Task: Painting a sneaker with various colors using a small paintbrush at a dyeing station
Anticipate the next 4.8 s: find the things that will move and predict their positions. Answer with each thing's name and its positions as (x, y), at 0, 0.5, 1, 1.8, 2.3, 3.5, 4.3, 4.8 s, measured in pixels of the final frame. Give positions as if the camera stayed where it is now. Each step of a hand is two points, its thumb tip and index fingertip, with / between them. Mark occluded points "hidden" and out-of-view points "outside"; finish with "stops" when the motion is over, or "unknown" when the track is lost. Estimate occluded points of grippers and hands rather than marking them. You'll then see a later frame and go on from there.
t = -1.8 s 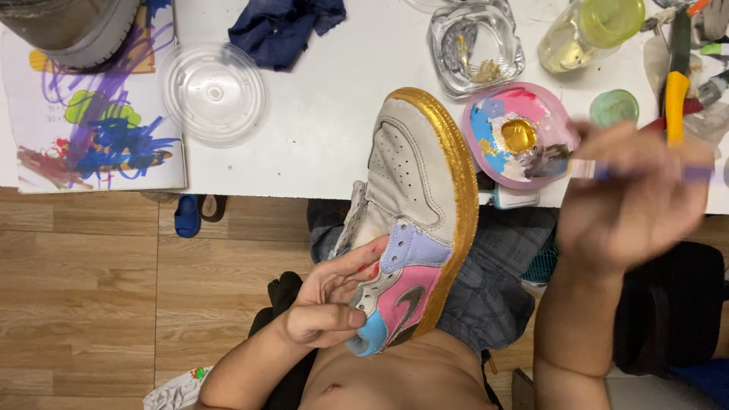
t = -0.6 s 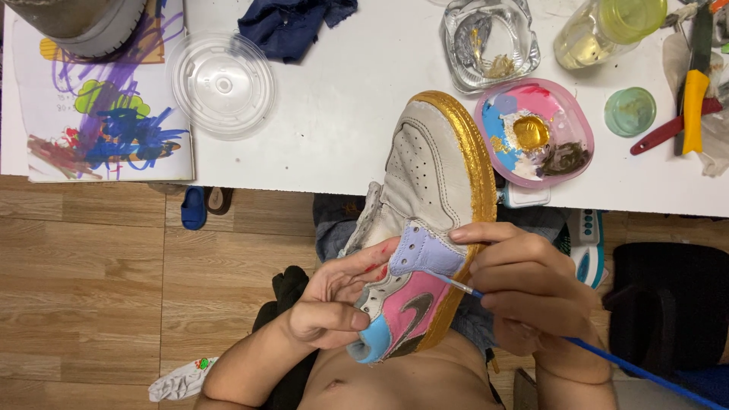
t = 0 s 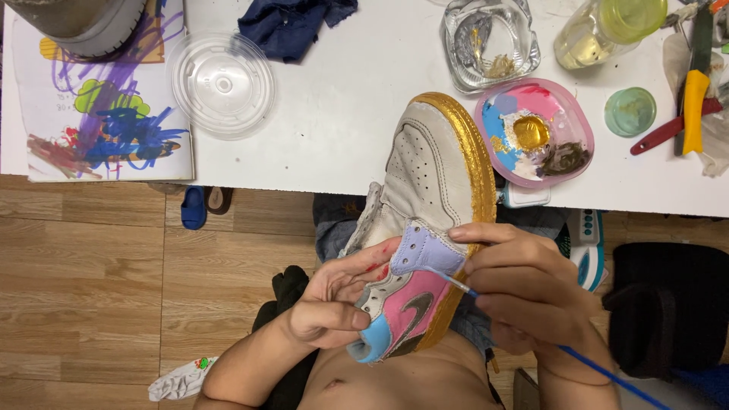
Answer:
thin blue paintbrush: (560, 346) (542, 343) (577, 333) (554, 342) (532, 344) (535, 347) (577, 338) (566, 342)
right hand: (495, 317)/(474, 301) (496, 312)/(474, 300) (501, 321)/(482, 298) (501, 317)/(479, 296) (487, 308)/(477, 297) (496, 327)/(484, 304) (517, 316)/(497, 299) (512, 316)/(500, 304)

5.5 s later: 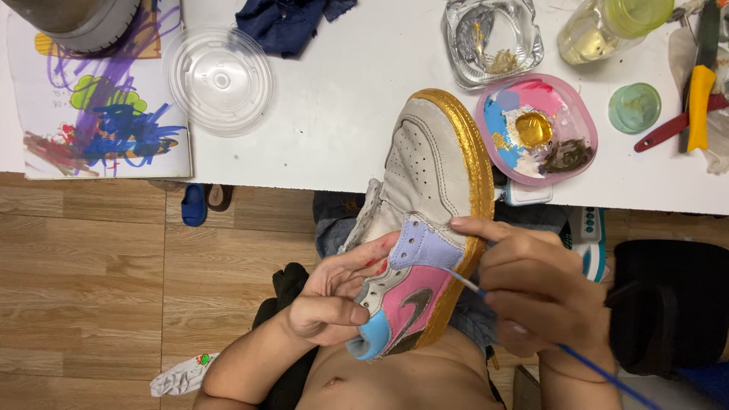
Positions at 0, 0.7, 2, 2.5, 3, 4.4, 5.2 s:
multicolored sneaker with gold sole: (421, 223) (424, 225) (426, 227) (427, 227) (422, 222) outside (401, 148)
thin blue paintbrush: (558, 344) (564, 338) (525, 343) (537, 343) (675, 293) outside (668, 225)
left hand: (364, 322)/(395, 244) (364, 322)/(396, 244) (364, 325)/(399, 246) (364, 326)/(399, 246) (355, 333)/(406, 257) unknown
right hand: (510, 316)/(489, 303) (500, 314)/(472, 300) (475, 311)/(464, 307) (484, 312)/(469, 307) (663, 286)/(632, 250) outside (691, 257)/(725, 172)

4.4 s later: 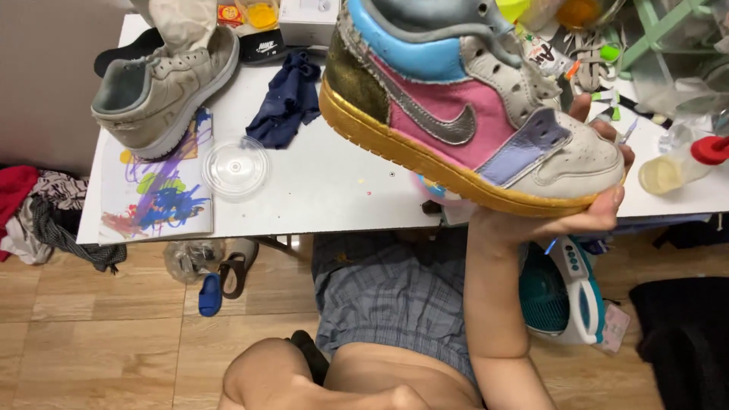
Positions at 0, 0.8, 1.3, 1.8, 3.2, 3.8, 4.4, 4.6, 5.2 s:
multicolored sneaker with gold sole: (469, 112) (359, 199) (320, 216) (341, 218) (381, 218) stops
thin blue paintbrush: (589, 188) (494, 201) (542, 141) (473, 134) (468, 293) (427, 296) (424, 285) (431, 282) (434, 273)
right hand: (621, 200)/(617, 148) (515, 218)/(504, 165) (502, 127)/(488, 126) (444, 141)/(444, 148) (436, 287)/(429, 295) (406, 294)/(405, 292) (407, 293)/(399, 283) (409, 284)/(403, 286) (413, 278)/(405, 278)

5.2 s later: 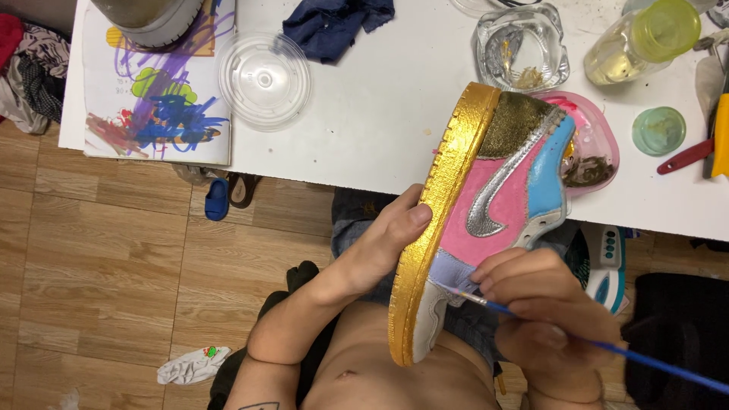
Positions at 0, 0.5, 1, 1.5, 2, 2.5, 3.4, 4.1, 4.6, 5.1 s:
multicolored sneaker with gold sole: (476, 213) (476, 211) (475, 211) (477, 212) (474, 212) (466, 209) (439, 195) (482, 204) (485, 213) (483, 214)
thin blue paintbrush: (575, 336) (575, 334) (560, 345) (564, 345) (548, 346) (629, 340) (632, 98) (654, 299) (588, 338) (589, 345)
left hand: (426, 209)/(450, 208) (425, 207)/(452, 205) (426, 209)/(449, 207) (427, 210)/(453, 203) (424, 210)/(454, 202) (418, 205)/(455, 176) (391, 180)/(439, 176) (435, 178)/(479, 185) (437, 190)/(479, 202) (434, 191)/(480, 201)
right hand: (547, 341)/(510, 312) (542, 332)/(510, 306) (528, 337)/(502, 309) (525, 330)/(500, 305) (520, 348)/(501, 316) (657, 355)/(611, 330) (578, 99)/(578, 106) (721, 324)/(617, 292) (562, 339)/(521, 313) (560, 341)/(519, 315)

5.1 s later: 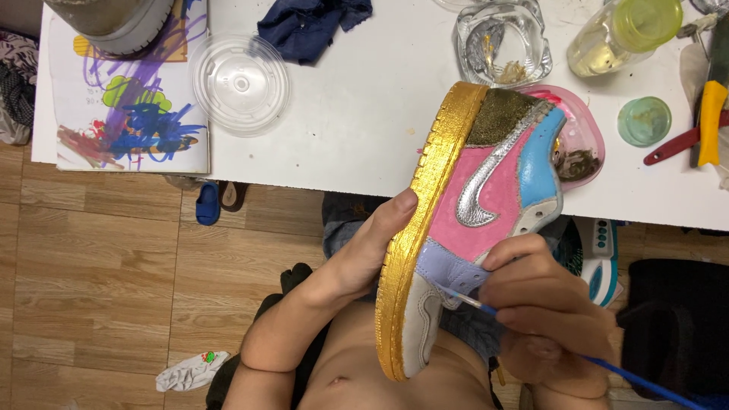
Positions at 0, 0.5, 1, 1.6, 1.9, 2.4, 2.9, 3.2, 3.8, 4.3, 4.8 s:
thin blue paintbrush: (573, 351) (569, 344) (541, 348) (565, 346) (558, 344) (578, 342) (558, 350) (567, 349) (557, 350) (577, 346) (608, 315)
left hand: (415, 196)/(463, 203) (414, 195)/(460, 205) (414, 196)/(460, 205) (414, 195)/(461, 202) (413, 195)/(459, 206) (413, 195)/(459, 205) (411, 195)/(458, 203) (412, 196)/(459, 202) (414, 195)/(460, 199) (409, 194)/(455, 201) (404, 192)/(449, 196)
right hand: (543, 349)/(504, 320) (543, 350)/(504, 320) (509, 347)/(485, 321) (538, 350)/(500, 319) (538, 344)/(501, 321) (555, 351)/(506, 326) (520, 348)/(491, 321) (527, 338)/(497, 323) (532, 345)/(498, 325) (538, 339)/(504, 326) (642, 332)/(545, 304)

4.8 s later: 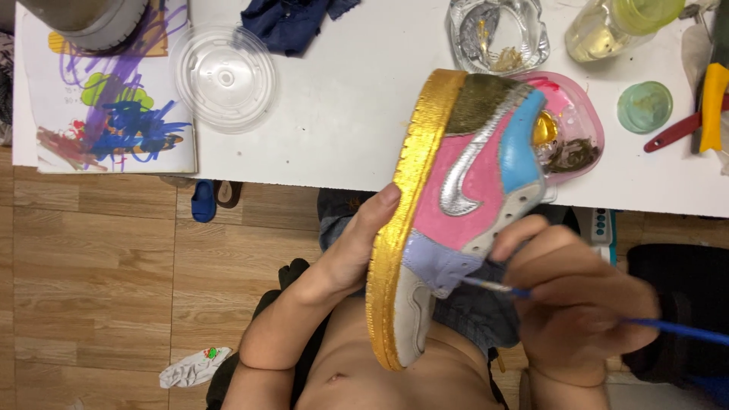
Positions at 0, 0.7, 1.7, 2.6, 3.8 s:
multicolored sneaker with gold sole: (450, 206) (381, 184) (453, 202) (460, 210) (457, 207)
thin blue paintbrush: (609, 315) (606, 78) (627, 360) (550, 358) (572, 351)
left hand: (397, 188)/(444, 191) (320, 190)/(374, 161) (387, 173)/(452, 163) (401, 182)/(473, 191) (400, 181)/(468, 189)
right hand: (647, 335)/(544, 303) (556, 81)/(554, 84) (632, 360)/(545, 334) (527, 355)/(520, 341) (541, 346)/(516, 329)

